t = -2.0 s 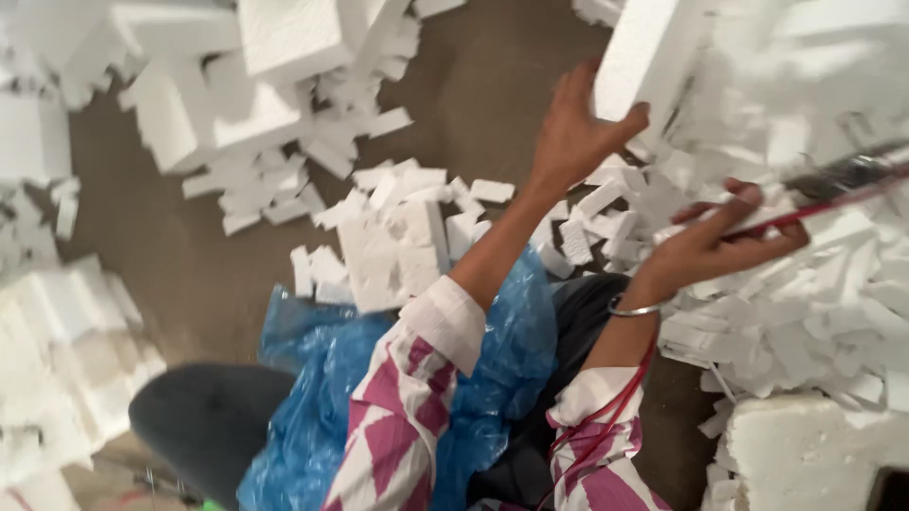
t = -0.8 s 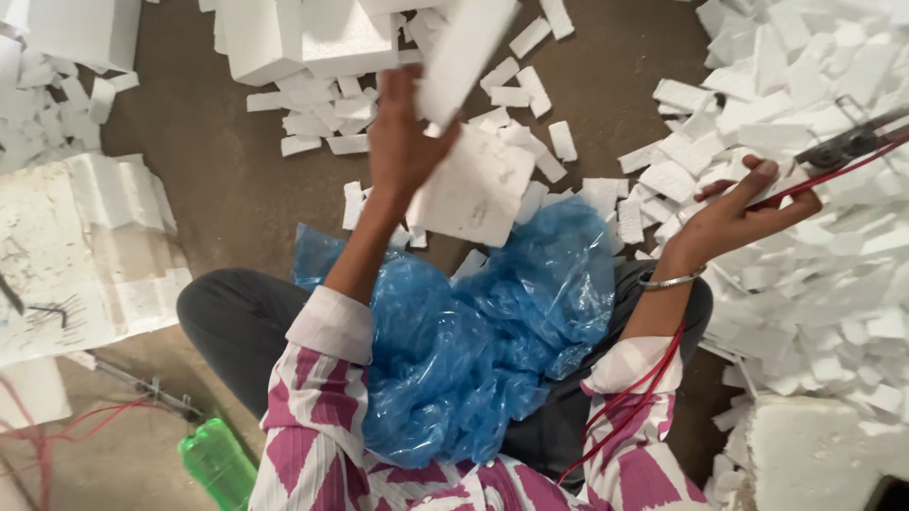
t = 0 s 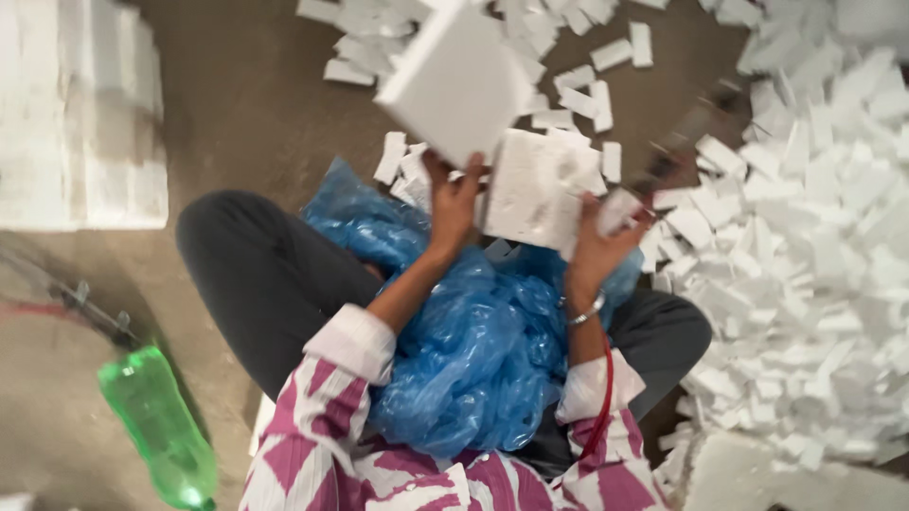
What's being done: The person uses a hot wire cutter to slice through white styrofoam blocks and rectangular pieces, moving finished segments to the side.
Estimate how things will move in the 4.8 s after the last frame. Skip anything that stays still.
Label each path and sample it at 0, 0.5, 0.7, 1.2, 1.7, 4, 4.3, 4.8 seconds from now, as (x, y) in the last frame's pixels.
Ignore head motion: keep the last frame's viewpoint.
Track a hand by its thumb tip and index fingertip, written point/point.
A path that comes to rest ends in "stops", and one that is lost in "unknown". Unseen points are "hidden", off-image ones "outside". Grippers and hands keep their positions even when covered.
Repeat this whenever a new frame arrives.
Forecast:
hot wire cutter with red cable: (668, 159) (617, 146) (662, 163) (634, 139) (763, 145) hidden hidden hidden
white styrofoam slab: (454, 82) (400, 95) (429, 94) (371, 45) outside hidden hidden hidden
worn pitted styrofoam block: (540, 189) (502, 185) (529, 189) (495, 196) stops
left hand: (474, 159)/(436, 141) (437, 161)/(403, 153) (449, 161)/(419, 152) (397, 127)/(354, 106) outside outside outside unknown
right hand: (587, 197)/(633, 197) (534, 197)/(587, 180) (561, 205)/(619, 192) (560, 197)/(603, 187) (671, 178)/(706, 187) (683, 146)/(711, 148) unknown

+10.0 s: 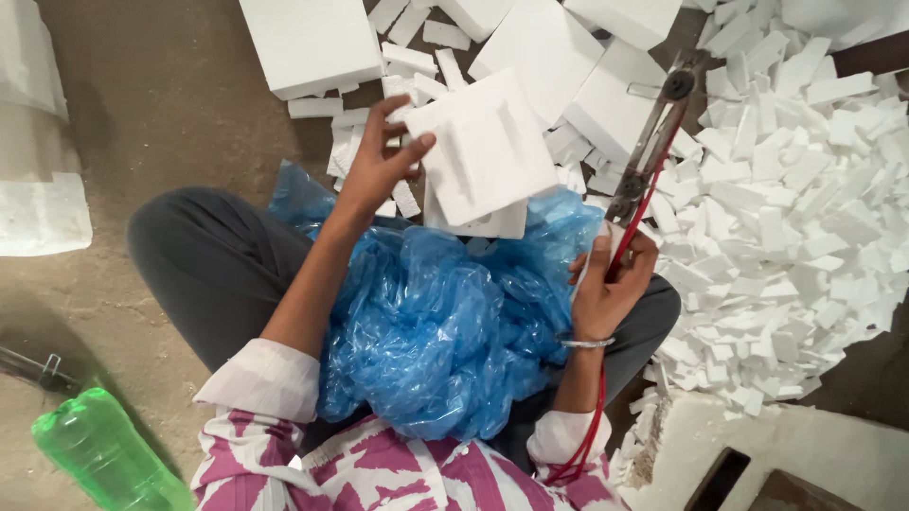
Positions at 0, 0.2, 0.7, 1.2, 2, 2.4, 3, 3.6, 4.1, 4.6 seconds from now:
hot wire cutter with red cable: (642, 163) (620, 168) (540, 179) (526, 190) (510, 190) (498, 190) (468, 191) (458, 196) (732, 177) (697, 195)
white square styrofoam block: (480, 146) (481, 166) (472, 167) (473, 169) (467, 169) (465, 168) (469, 169) (468, 170) (258, 47) hidden
crumpled blue plastic bag: (440, 324) (440, 324) (440, 324) (440, 324) (440, 324) (440, 324) (440, 324) (440, 324) (440, 324) (460, 300)
left hand: (426, 140)/(406, 104) (431, 148)/(416, 111) (448, 172)/(397, 110) (450, 175)/(406, 123) (431, 174)/(404, 123) (430, 176)/(404, 126) (435, 176)/(409, 129) (433, 176)/(408, 132) (151, 64)/(133, 12) (484, 390)/(510, 362)
right hand: (601, 237)/(618, 236) (583, 244)/(602, 239) (526, 263)/(539, 256) (517, 264)/(528, 254) (504, 259)/(520, 248) (490, 260)/(502, 254) (466, 265)/(480, 253) (457, 267)/(467, 260) (682, 224)/(692, 224) (663, 224)/(669, 228)

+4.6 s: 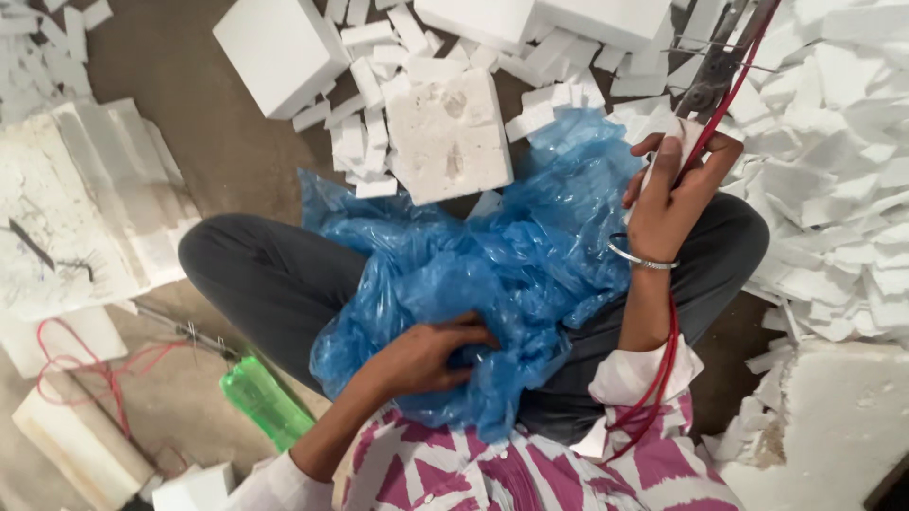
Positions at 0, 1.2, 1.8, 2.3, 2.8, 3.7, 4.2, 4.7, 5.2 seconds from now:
hot wire cutter with red cable: (714, 78) (738, 114) (753, 93) (742, 96) (732, 77) (694, 31) (603, 40) (566, 27) (568, 30)
white square styrofoam block: (281, 50) (281, 50) (281, 50) (281, 50) (281, 50) (281, 50) (281, 50) (315, 16) (443, 106)
crumpled blue plastic bag: (469, 284) (500, 286) (495, 284) (480, 284) (493, 281) (484, 279) (449, 298) stops
left hand: (471, 382)/(497, 349) (375, 247)/(381, 218) (382, 265)/(373, 263) (405, 226)/(407, 195) (530, 301)/(533, 252) (562, 351)/(581, 328) (304, 98)/(230, 31) (295, 100)/(260, 73) (432, 171)/(389, 147)
right hand: (670, 138)/(687, 139) (700, 139)/(729, 133) (700, 143)/(717, 143) (698, 139)/(717, 136) (675, 139)/(691, 140) (640, 104)/(661, 99) (553, 115)/(574, 111) (529, 106)/(546, 103) (530, 106)/(547, 102)

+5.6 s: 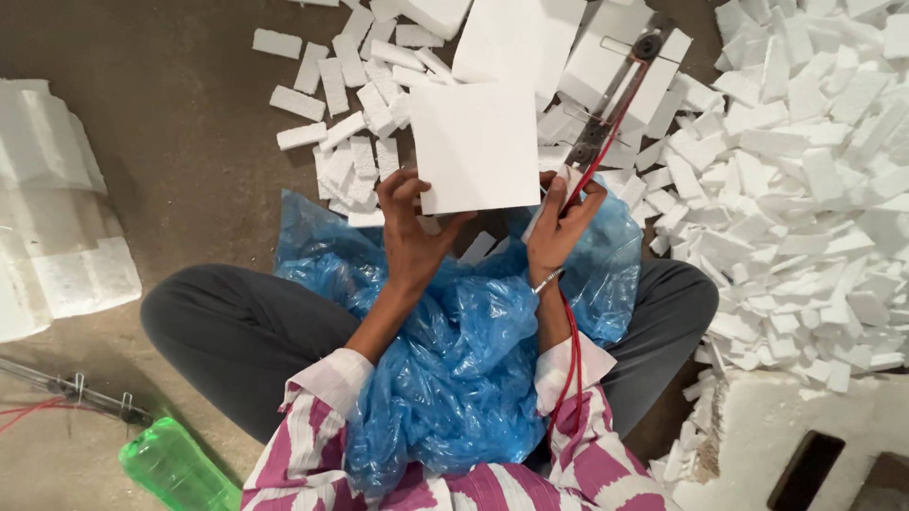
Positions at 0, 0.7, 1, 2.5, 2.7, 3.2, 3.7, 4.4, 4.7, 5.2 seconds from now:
hot wire cutter with red cable: (604, 125) (586, 116) (587, 123) (517, 157) (523, 157) (495, 168) (470, 176) (504, 156) (680, 128) (660, 137)
white square styrofoam block: (476, 148) (461, 148) (463, 152) (435, 164) (432, 164) (437, 166) (436, 167) (442, 173) (458, 177) (471, 160)
left hand: (470, 212)/(424, 182) (467, 212)/(418, 169) (467, 213)/(420, 168) (468, 213)/(430, 166) (464, 217)/(429, 170) (459, 219)/(431, 174) (455, 219)/(433, 176) (453, 222)/(436, 178) (429, 217)/(435, 180) (483, 223)/(446, 175)
right hand: (559, 182)/(571, 180) (552, 180)/(562, 183) (552, 186)/(561, 186) (527, 222)/(539, 210) (529, 225)/(542, 215) (501, 232)/(515, 223) (477, 241)/(490, 231) (507, 244)/(519, 234) (625, 207)/(642, 203) (622, 207)/(638, 204)

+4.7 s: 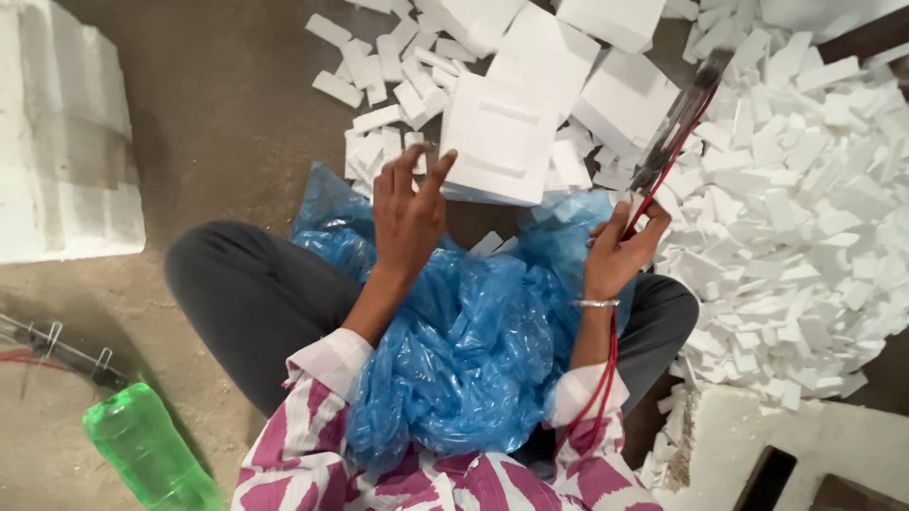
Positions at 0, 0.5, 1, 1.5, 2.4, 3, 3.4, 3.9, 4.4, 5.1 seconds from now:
hot wire cutter with red cable: (670, 139) (652, 146) (550, 143) (538, 149) (499, 158) (481, 162) (537, 126) (596, 118) (674, 150) (713, 153)
white square styrofoam block: (497, 139) (502, 133) (488, 142) (484, 139) (485, 142) (487, 140) (481, 132) (474, 127) outside hidden
left hand: (442, 192)/(457, 154) (493, 203)/(466, 153) (466, 208)/(463, 166) (465, 206)/(463, 162) (458, 207)/(455, 171) (457, 205)/(454, 169) (458, 204)/(449, 168) (444, 169)/(412, 135) outside (544, 63)/(479, 3)
right hand: (618, 204)/(632, 203) (615, 204)/(628, 204) (557, 213)/(568, 202) (548, 208)/(561, 202) (510, 221)/(521, 212) (492, 226)/(505, 214) (523, 216)/(537, 204) (568, 175)/(576, 167) (648, 181)/(663, 173) (670, 187)/(681, 197)

